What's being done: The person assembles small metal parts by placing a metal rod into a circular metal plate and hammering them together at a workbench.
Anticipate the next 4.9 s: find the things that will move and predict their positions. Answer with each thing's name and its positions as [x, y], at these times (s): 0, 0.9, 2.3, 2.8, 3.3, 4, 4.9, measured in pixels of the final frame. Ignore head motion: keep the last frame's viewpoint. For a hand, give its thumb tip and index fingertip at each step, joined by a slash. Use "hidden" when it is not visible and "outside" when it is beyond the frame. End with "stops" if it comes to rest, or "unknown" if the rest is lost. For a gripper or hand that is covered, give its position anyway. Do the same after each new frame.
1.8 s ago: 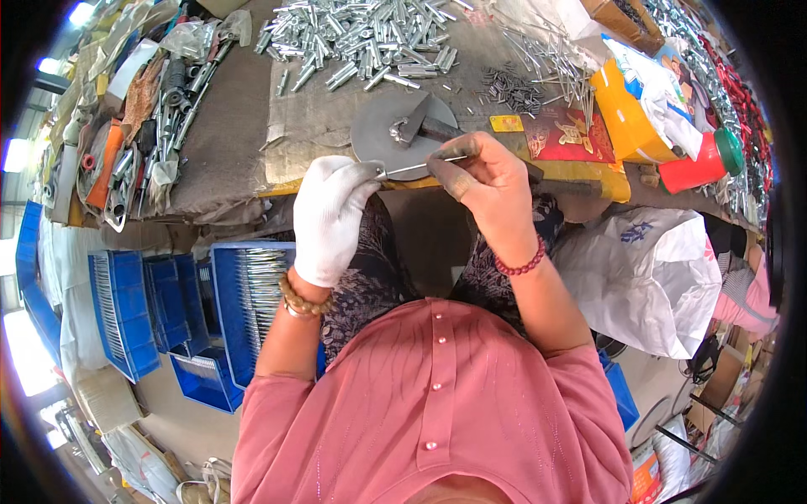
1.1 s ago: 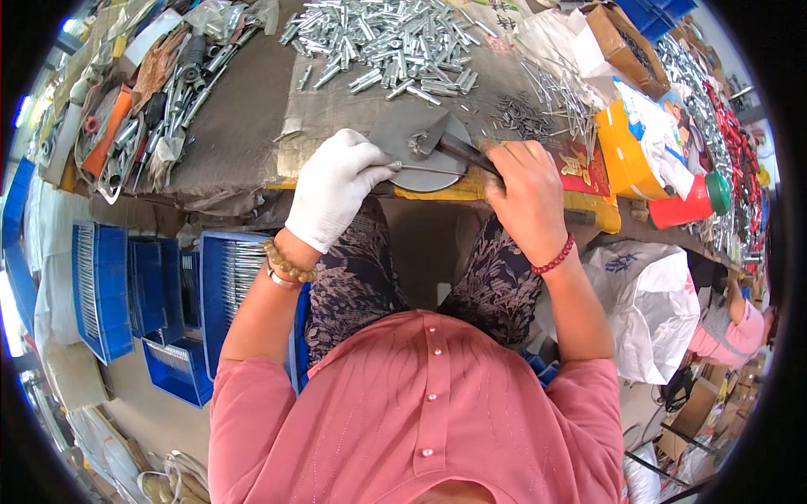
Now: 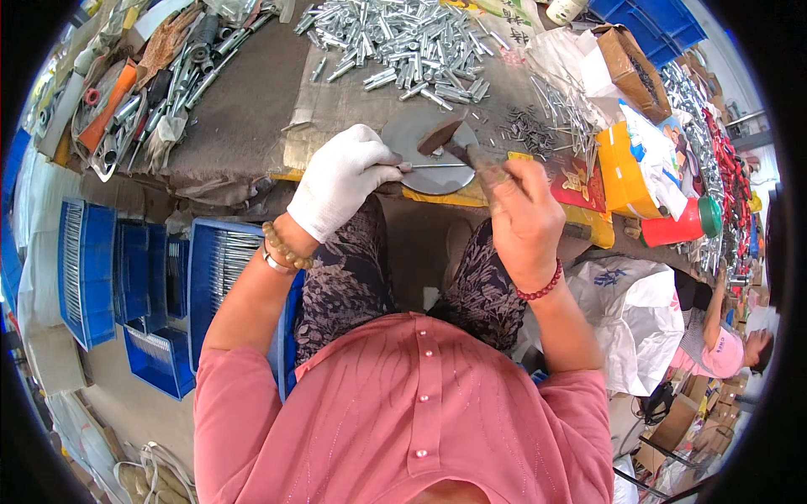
silver socket with attached rod: [419, 165] [417, 171] [231, 288] hidden hidden hidden hidden
short silver metal socket: hidden hidden hidden hidden [323, 65] [343, 111] [347, 118]
left hand: [392, 177]/[392, 165] [390, 176]/[393, 165] [239, 288]/[229, 287] [226, 285]/[215, 287] [330, 105]/[326, 90] [340, 117]/[336, 100] [348, 125]/[343, 112]
right hand: [494, 191]/[475, 162] [468, 178]/[470, 164] [401, 255]/[393, 236] [407, 257]/[400, 238] [399, 269]/[391, 251] [455, 274]/[448, 256] [560, 146]/[559, 143]

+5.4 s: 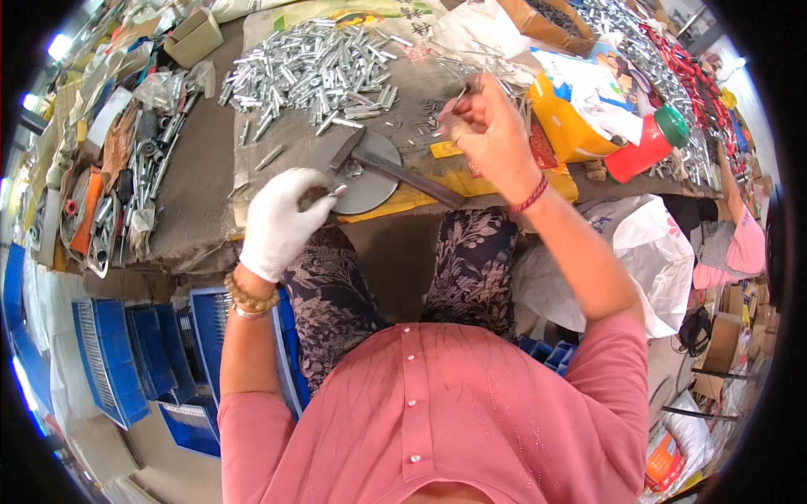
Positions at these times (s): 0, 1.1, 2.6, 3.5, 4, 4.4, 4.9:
hammer with dark handle: [388, 168] [388, 168] [388, 168] [381, 162] [377, 159] [383, 174] [371, 188]
thin metal rod: [459, 98] [363, 194] [380, 190] [377, 190] [376, 190] [378, 189] [367, 193]
right hand: [444, 123]/[446, 111] [386, 197]/[386, 196] [424, 141]/[422, 127] [362, 189]/[357, 181] [403, 168]/[387, 145] [421, 194]/[394, 169] [417, 200]/[389, 176]

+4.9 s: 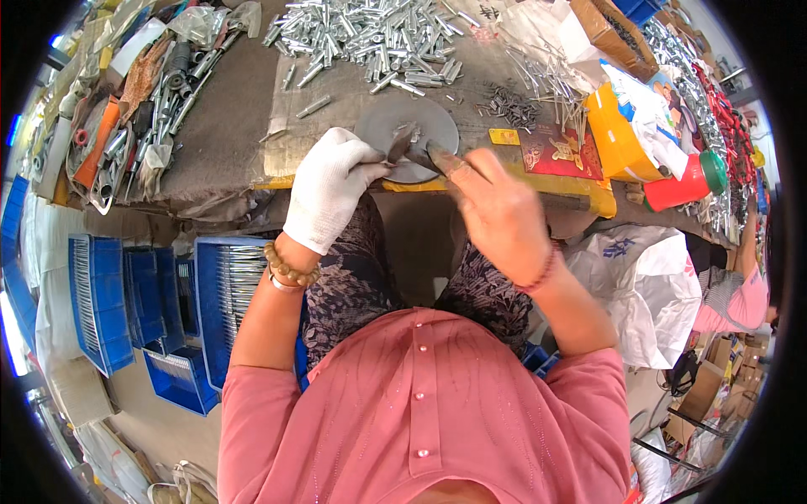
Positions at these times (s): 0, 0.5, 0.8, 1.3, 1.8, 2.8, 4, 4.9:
hammer with dark handle: [431, 159] [429, 158] [467, 133] [454, 138] [425, 137] [474, 125] [438, 126] [458, 122]
short silver metal socket: [383, 164] [383, 161] [381, 157] [376, 151] [379, 154] [379, 155] [381, 155] [366, 183]
thin metal rod: [414, 164] [414, 156] [416, 152] [419, 146] [409, 149] [421, 150] [419, 149] [390, 126]
right hand: [472, 182]/[452, 151] [457, 192]/[440, 166] [483, 171]/[481, 143] [479, 173]/[465, 139] [466, 171]/[431, 133] [481, 157]/[469, 135] [464, 148]/[452, 117] [417, 184]/[402, 164]

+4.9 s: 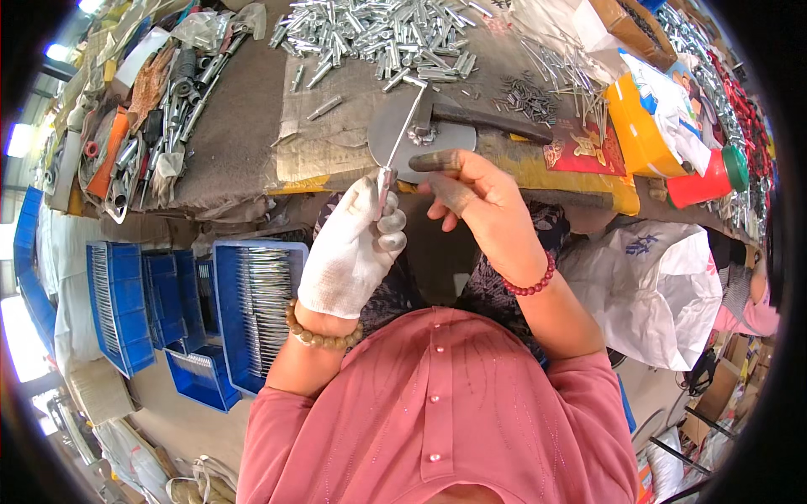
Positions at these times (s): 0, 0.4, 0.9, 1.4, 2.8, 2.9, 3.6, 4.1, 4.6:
hammer with dark handle: [473, 118] [473, 118] [473, 118] [473, 118] [473, 118] [473, 118] [473, 118] [473, 118] [479, 103]
short silver metal socket: [383, 186] [394, 189] [390, 181] [388, 161] [391, 179] [391, 179] [417, 87] [422, 81] [415, 86]
thin metal rod: [406, 126] [416, 127] [433, 151] [430, 170] [412, 126] [412, 126] [476, 72] [468, 63] [467, 81]
thin steel punch nail: hidden hidden hidden hidden [409, 191] [409, 191] [423, 115] stops
left hand: [357, 189]/[380, 179] [373, 190]/[395, 180] [377, 195]/[383, 182] [374, 160]/[372, 156] [376, 182]/[385, 180] [376, 183]/[384, 179] [403, 100]/[399, 88] [416, 91]/[412, 78] [409, 92]/[403, 81]
right hand: [436, 186]/[420, 165] [427, 190]/[412, 177] [419, 180]/[417, 160] [578, 103]/[585, 84] [429, 216]/[419, 192] [430, 216]/[420, 193] [435, 122]/[423, 100] [433, 104]/[426, 90] [445, 118]/[443, 98]

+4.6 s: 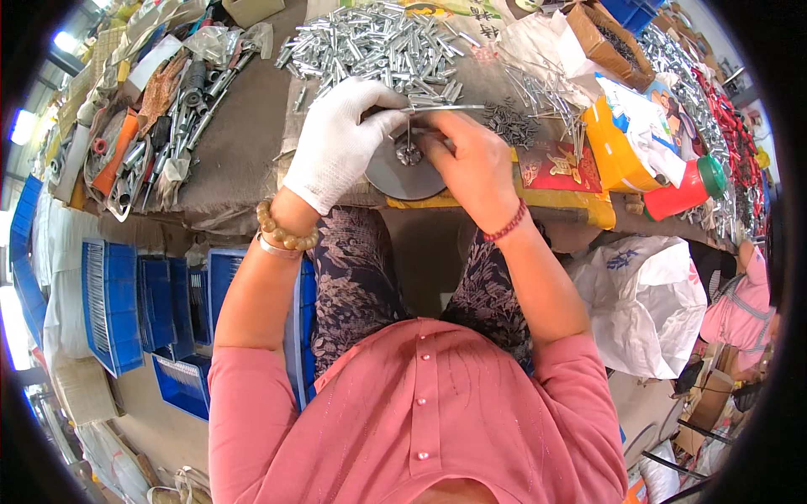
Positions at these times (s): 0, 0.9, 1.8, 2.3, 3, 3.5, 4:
hammer with dark handle: [463, 127] [471, 88] [480, 165] [469, 157] [448, 142] stops
short silver metal socket: [403, 111] [399, 112] [384, 117] [384, 128] [346, 120] [280, 142] [281, 148]
thin metal rod: [449, 107] [434, 107] [417, 107] hidden hidden hidden hidden
thin steel punch nail: [409, 132] [409, 133] [400, 136] hidden hidden [458, 107] [458, 107]
left hand: [398, 116]/[393, 107] [398, 122]/[388, 115] [382, 128]/[370, 124] [389, 140]/[377, 133] [341, 124]/[335, 122] [280, 144]/[270, 148] [283, 147]/[275, 150]
right hand: [430, 140]/[428, 122] [498, 135]/[483, 95] [496, 188]/[493, 160] [402, 121]/[412, 110] [416, 69]/[411, 74] [357, 103]/[335, 114] [281, 38]/[279, 47]

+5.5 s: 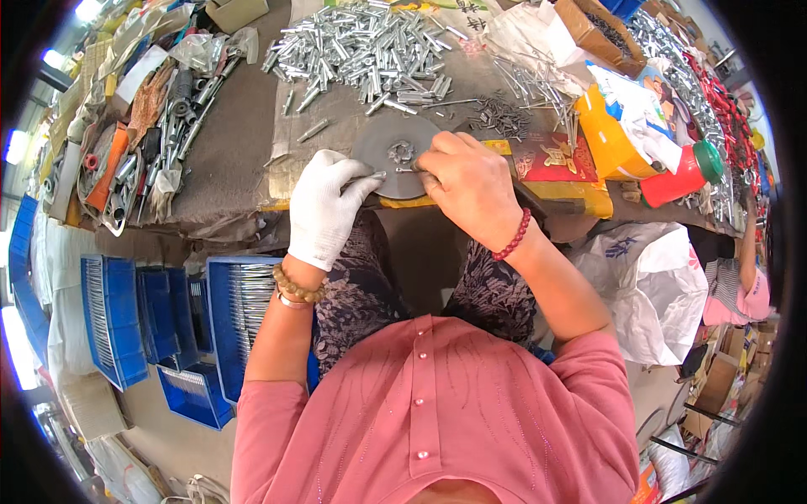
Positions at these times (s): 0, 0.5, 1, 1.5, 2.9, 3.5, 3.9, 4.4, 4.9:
hammer with dark handle: [520, 192] [520, 192] [520, 192] [520, 192] [520, 192] [520, 192] [481, 154] [434, 166] [425, 147]
right hand: [430, 174]/[428, 173] [425, 174]/[422, 177] [456, 120]/[456, 109] [446, 108]/[446, 97] [398, 168]/[392, 132] [407, 184]/[392, 158] [504, 178]/[497, 153] [472, 192]/[453, 167] [448, 187]/[441, 171]

